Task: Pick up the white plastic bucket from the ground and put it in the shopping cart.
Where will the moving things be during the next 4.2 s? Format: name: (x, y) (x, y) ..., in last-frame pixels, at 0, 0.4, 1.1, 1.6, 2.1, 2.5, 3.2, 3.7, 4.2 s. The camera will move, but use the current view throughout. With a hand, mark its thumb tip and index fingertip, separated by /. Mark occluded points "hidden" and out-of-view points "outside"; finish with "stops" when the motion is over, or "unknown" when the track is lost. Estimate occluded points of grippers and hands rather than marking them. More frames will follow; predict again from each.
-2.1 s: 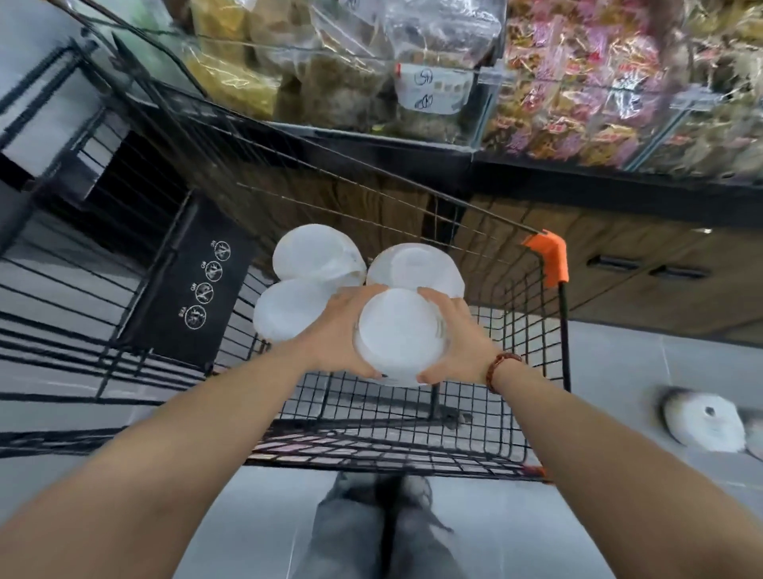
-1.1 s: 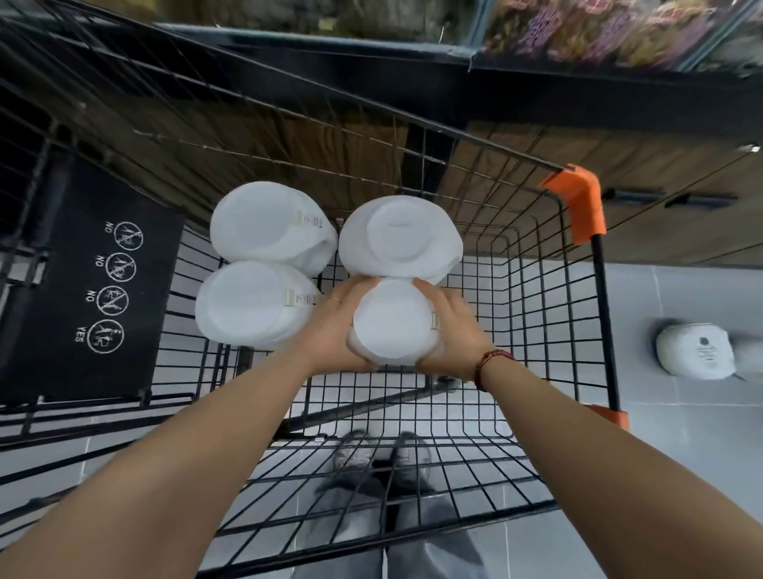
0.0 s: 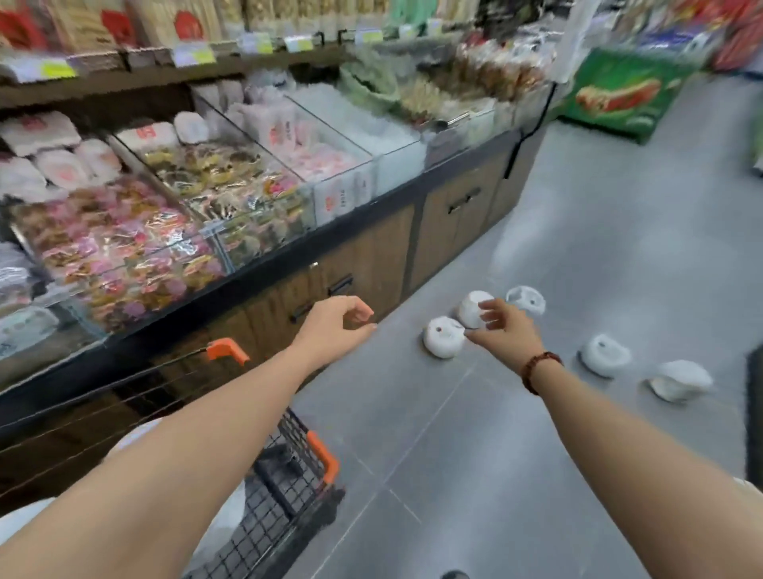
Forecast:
white plastic bucket: (444, 338) (444, 338) (444, 338) (444, 338) (444, 338) (444, 338) (446, 337) (449, 293) (466, 189)
left hand: (375, 328)/(371, 320) (543, 318)/(537, 301) (517, 251)/(507, 240) (484, 238)/(469, 234) (464, 278)/(449, 279) (451, 320)/(437, 322) (444, 333)/(430, 337) (448, 291)/(429, 291) (470, 189)/(445, 182)
right hand: (466, 333)/(476, 310) (621, 324)/(629, 307) (560, 255)/(563, 247) (524, 233)/(521, 228) (494, 262)/(488, 260) (468, 304)/(465, 301) (457, 322)/(449, 320) (464, 281)/(455, 277) (480, 183)/(474, 173)

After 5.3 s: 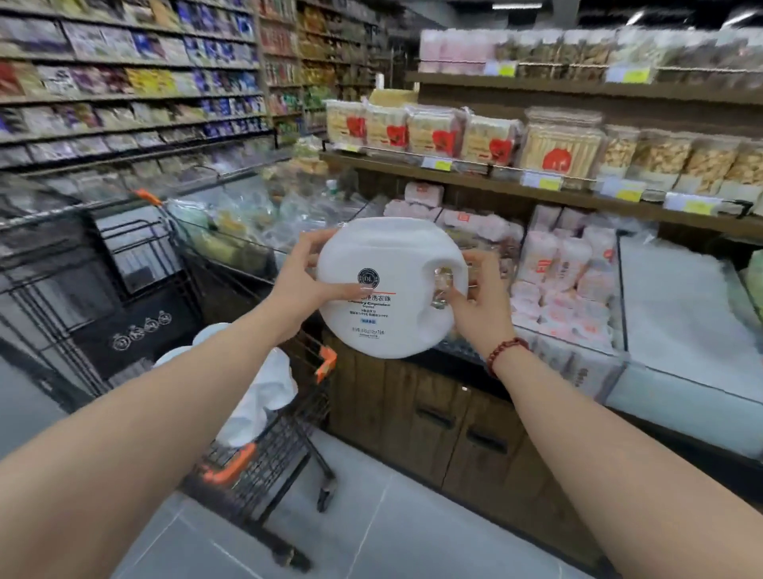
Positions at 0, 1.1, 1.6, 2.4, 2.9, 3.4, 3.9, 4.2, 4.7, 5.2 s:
white plastic bucket: (391, 288) (135, 297) (72, 312) (107, 321) (114, 355) (124, 373) (122, 376) (118, 377) (93, 366) hidden
left hand: (368, 289)/(341, 234) (113, 302)/(95, 277) (58, 317)/(67, 289) (114, 317)/(132, 306) (101, 373)/(138, 351) (101, 394)/(143, 366) (105, 403)/(151, 376) (113, 393)/(148, 378) (149, 362)/(178, 353) (167, 517)/(215, 504)
right hand: (446, 281)/(454, 256) (185, 286)/(178, 271) (110, 310)/(135, 300) (119, 330)/(168, 320) (106, 380)/(162, 361) (109, 406)/(165, 386) (119, 407)/(161, 372) (120, 410)/(147, 381) (148, 378)/(183, 368) (157, 568)/(207, 573)

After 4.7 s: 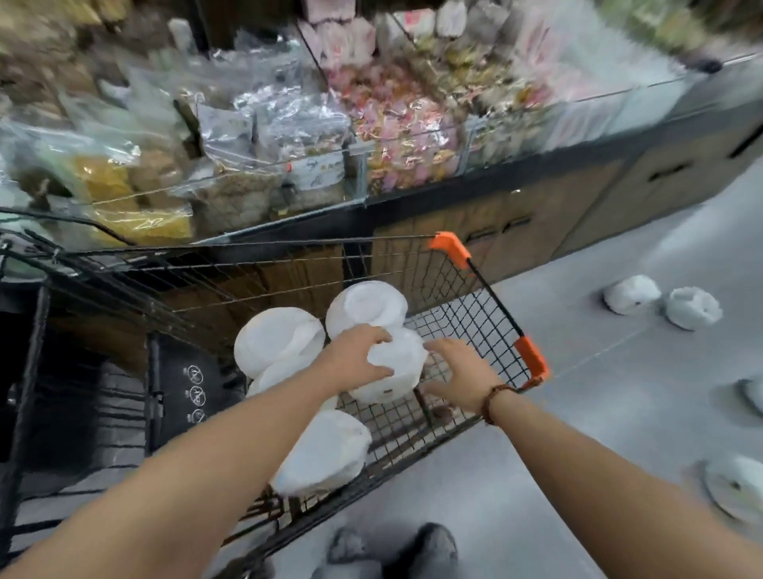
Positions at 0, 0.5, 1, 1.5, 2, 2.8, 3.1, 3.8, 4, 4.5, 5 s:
white plastic bucket: (632, 295) (632, 295) (632, 295) (632, 295) (632, 295) (632, 295) (632, 295) (650, 285) (673, 265) outside outside
left hand: (395, 371)/(392, 340) (700, 368)/(694, 334) outside outside outside/(745, 204) (668, 284)/(652, 262) (644, 302)/(638, 277) (655, 292)/(652, 265) (675, 272)/(674, 243) outside outside
right hand: (420, 381)/(422, 342) (716, 393)/(734, 359) outside outside outside (690, 286)/(689, 278) (664, 300)/(660, 285) (667, 291)/(662, 277) (691, 269)/(687, 255) outside outside

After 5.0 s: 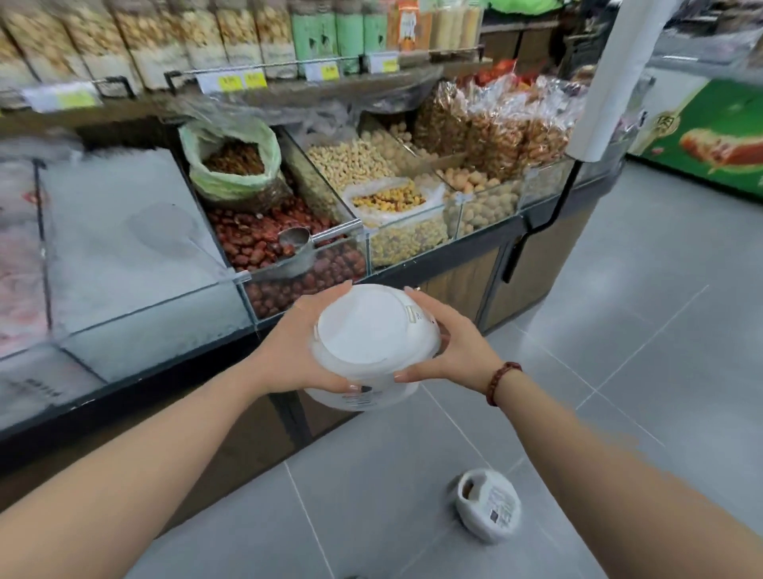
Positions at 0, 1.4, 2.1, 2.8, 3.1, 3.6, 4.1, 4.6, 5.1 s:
white plastic bucket: (371, 346) hidden hidden outside outside outside outside outside outside

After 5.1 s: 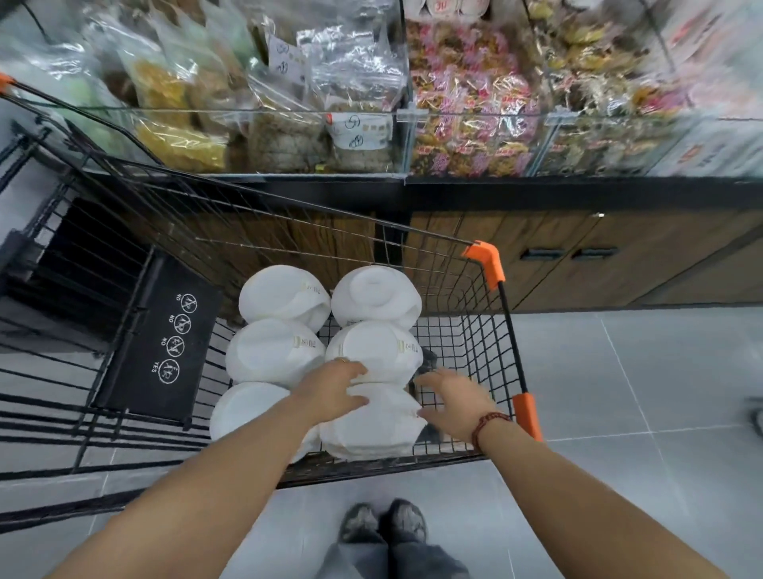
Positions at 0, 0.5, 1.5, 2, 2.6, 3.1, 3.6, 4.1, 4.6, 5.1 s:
left hand: (369, 397)/(366, 366) (603, 403)/(595, 384) outside outside outside outside outside outside outside unknown
right hand: (418, 406)/(413, 373) (663, 448)/(669, 432) outside outside outside outside outside outside outside unknown

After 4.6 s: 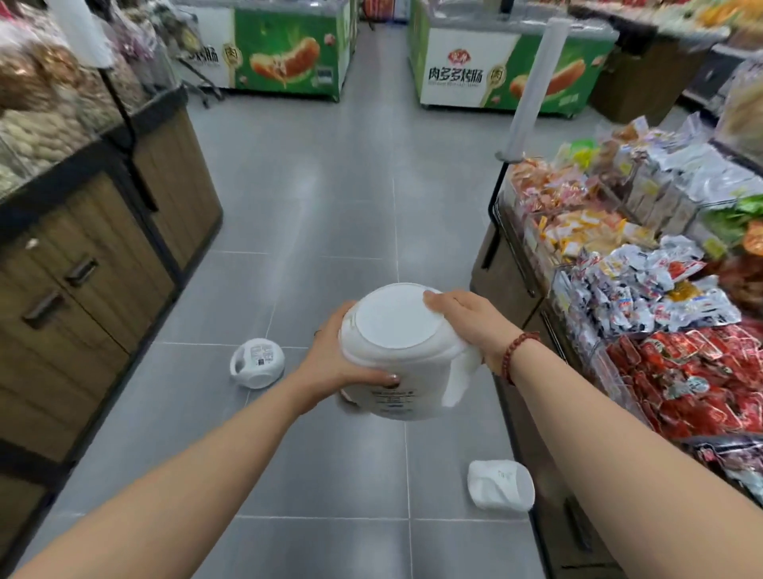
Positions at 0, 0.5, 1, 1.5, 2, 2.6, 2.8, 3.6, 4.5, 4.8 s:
white plastic bucket: (405, 351) (331, 413) hidden hidden hidden hidden hidden hidden hidden hidden
left hand: (395, 383)/(372, 309) (312, 435)/(251, 326) unknown
right hand: (422, 291)/(424, 311) (357, 418)/(338, 289) unknown

